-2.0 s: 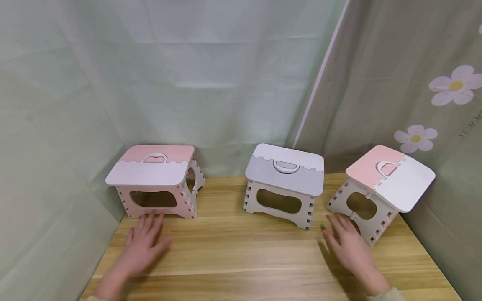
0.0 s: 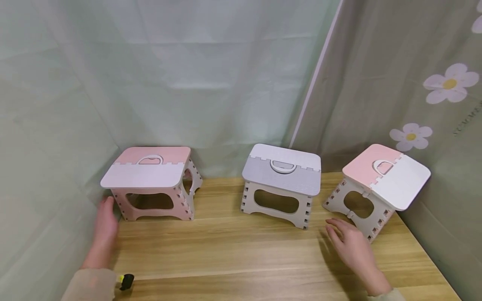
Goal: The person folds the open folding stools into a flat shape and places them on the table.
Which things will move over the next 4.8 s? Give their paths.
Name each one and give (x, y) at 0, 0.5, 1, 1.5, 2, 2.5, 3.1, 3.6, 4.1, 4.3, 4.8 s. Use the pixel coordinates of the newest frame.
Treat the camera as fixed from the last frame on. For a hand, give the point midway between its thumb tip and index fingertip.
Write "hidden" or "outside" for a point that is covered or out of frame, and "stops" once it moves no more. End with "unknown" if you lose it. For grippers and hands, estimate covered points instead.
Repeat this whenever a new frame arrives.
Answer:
pink and white folding stool: (151, 181) (151, 181) (150, 182) (150, 182) (151, 183) (152, 186) (156, 193) (159, 196) (162, 198) (163, 198) (168, 200)
left hand: (99, 199) (98, 187) (109, 196) (120, 202) (121, 207) (122, 214) (126, 221) (128, 220) (131, 221) (132, 222) (137, 221)
right hand: (320, 224) (320, 224) (319, 224) (319, 224) (319, 223) (313, 223) (291, 223) (274, 225) (257, 224) (248, 225) (232, 222)

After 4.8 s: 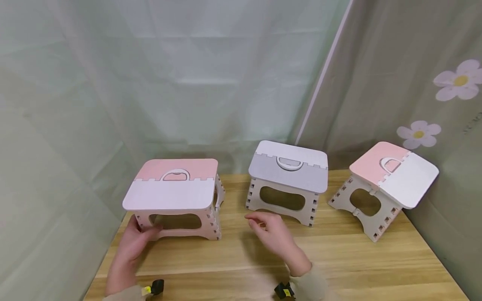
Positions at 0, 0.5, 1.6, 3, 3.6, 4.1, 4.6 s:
pink and white folding stool: (174, 197) (177, 200) (189, 203) (191, 209) stops
left hand: (143, 218) (146, 219) (157, 228) (161, 237) stops
right hand: (239, 220) (234, 220) (220, 226) (221, 239) stops

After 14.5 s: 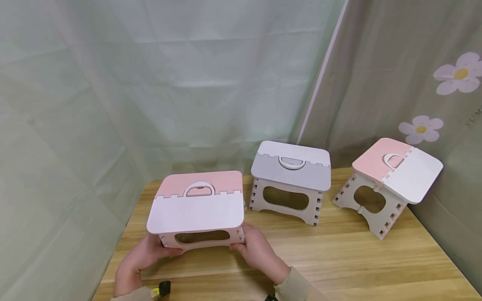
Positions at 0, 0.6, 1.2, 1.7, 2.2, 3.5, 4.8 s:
right hand: (223, 240) (223, 240) (223, 241) (223, 241) (222, 241) (222, 241) (224, 230)

